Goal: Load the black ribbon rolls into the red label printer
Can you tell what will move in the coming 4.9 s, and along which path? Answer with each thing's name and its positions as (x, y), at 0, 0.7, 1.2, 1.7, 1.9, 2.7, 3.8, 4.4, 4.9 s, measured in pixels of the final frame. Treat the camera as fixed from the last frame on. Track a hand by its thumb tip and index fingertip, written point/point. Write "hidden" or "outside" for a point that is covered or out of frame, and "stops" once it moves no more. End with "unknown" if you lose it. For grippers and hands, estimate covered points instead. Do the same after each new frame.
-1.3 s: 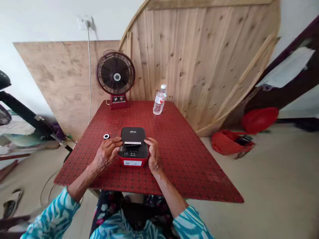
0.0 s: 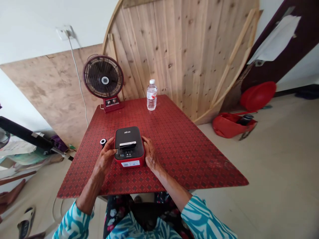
black ribbon roll: (103, 143) (103, 143) (103, 143) (103, 143) (103, 143) (103, 143) (103, 143) (103, 143) (92, 136)
black ribbon roll: hidden hidden (131, 142) (131, 142) (132, 143) (129, 140) (112, 132) stops
left hand: (117, 150)/(116, 137) (117, 148)/(118, 138) (118, 149)/(118, 138) (117, 143)/(116, 134) (133, 142)/(135, 138) (126, 142)/(131, 138) (107, 120)/(111, 116) (101, 146)/(104, 138) (90, 138)/(92, 130)

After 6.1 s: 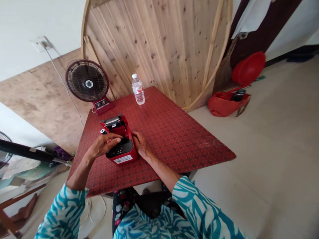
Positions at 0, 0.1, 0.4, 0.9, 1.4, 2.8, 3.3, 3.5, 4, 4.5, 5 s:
left hand: (121, 140)/(124, 138) (121, 146)/(123, 142) (117, 149)/(121, 149) (118, 156)/(121, 154) (117, 157)/(121, 155) (108, 149)/(107, 139) (109, 149)/(110, 138) (109, 150)/(110, 138) (107, 147)/(105, 138) (119, 141)/(125, 139) (119, 140)/(124, 135)
right hand: (135, 137)/(130, 134) (135, 137)/(130, 134) (135, 138)/(130, 135) (135, 131)/(132, 128) (131, 127)/(127, 132) (135, 136)/(131, 133) stops

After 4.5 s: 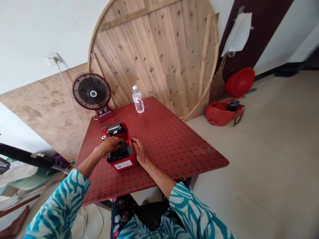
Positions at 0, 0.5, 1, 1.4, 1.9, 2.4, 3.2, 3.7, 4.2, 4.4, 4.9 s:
black ribbon roll: (121, 145) (121, 144) (118, 141) (86, 150) (92, 153) stops
black ribbon roll: (104, 138) (104, 138) (104, 138) (104, 138) (104, 138) (100, 138) (121, 145) (121, 146) (119, 146) stops
left hand: (119, 147)/(125, 145) (119, 146)/(124, 142) (116, 146)/(121, 139) (89, 150)/(86, 146) (99, 143)/(99, 140) (102, 140)/(101, 138) (120, 147)/(124, 144) (120, 146)/(122, 144) (119, 155)/(121, 154) (121, 161)/(123, 161) (121, 164)/(123, 162)
right hand: (134, 143)/(130, 139) (135, 143)/(130, 139) (135, 143)/(130, 140) (135, 143)/(131, 140) (135, 143)/(132, 140) (135, 143)/(131, 140) (134, 144)/(130, 139) (135, 143)/(130, 140) (135, 143)/(131, 140) (135, 143)/(131, 140) (134, 136)/(131, 134)

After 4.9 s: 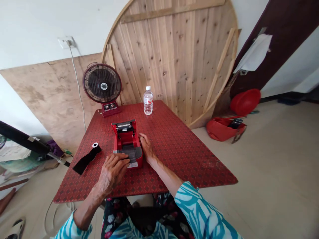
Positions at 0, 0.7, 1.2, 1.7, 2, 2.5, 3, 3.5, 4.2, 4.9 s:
left hand: (127, 164)/(130, 162) (128, 168)/(130, 163) (117, 156)/(119, 148) (108, 150)/(112, 144) (115, 147)/(114, 139) (114, 150)/(115, 139) (116, 151)/(117, 138) (116, 151)/(117, 139) (115, 152)/(116, 141) (128, 146)/(132, 141)

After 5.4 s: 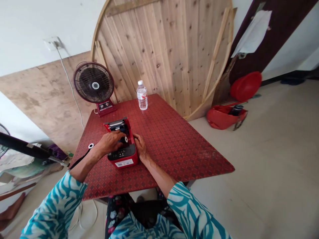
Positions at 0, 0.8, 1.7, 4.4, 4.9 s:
black ribbon roll: (92, 147) (92, 147) (91, 151) (101, 160) (118, 144)
black ribbon roll: (123, 139) (105, 137) stops
left hand: (120, 144)/(126, 139) (104, 138)/(105, 135) (92, 148)/(95, 148) (97, 158)/(111, 157) (122, 145)/(124, 143)

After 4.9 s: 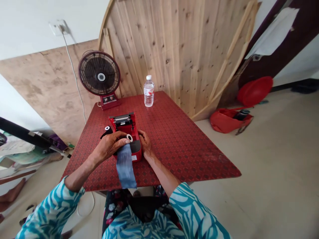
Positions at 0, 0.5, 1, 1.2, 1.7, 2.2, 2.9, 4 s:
left hand: (128, 140)/(129, 138) (128, 139)/(129, 137) (130, 137)/(131, 136) (130, 139)/(130, 137) (129, 139)/(131, 136) (129, 139)/(131, 137) (124, 164)/(125, 142) (128, 141)/(132, 138)

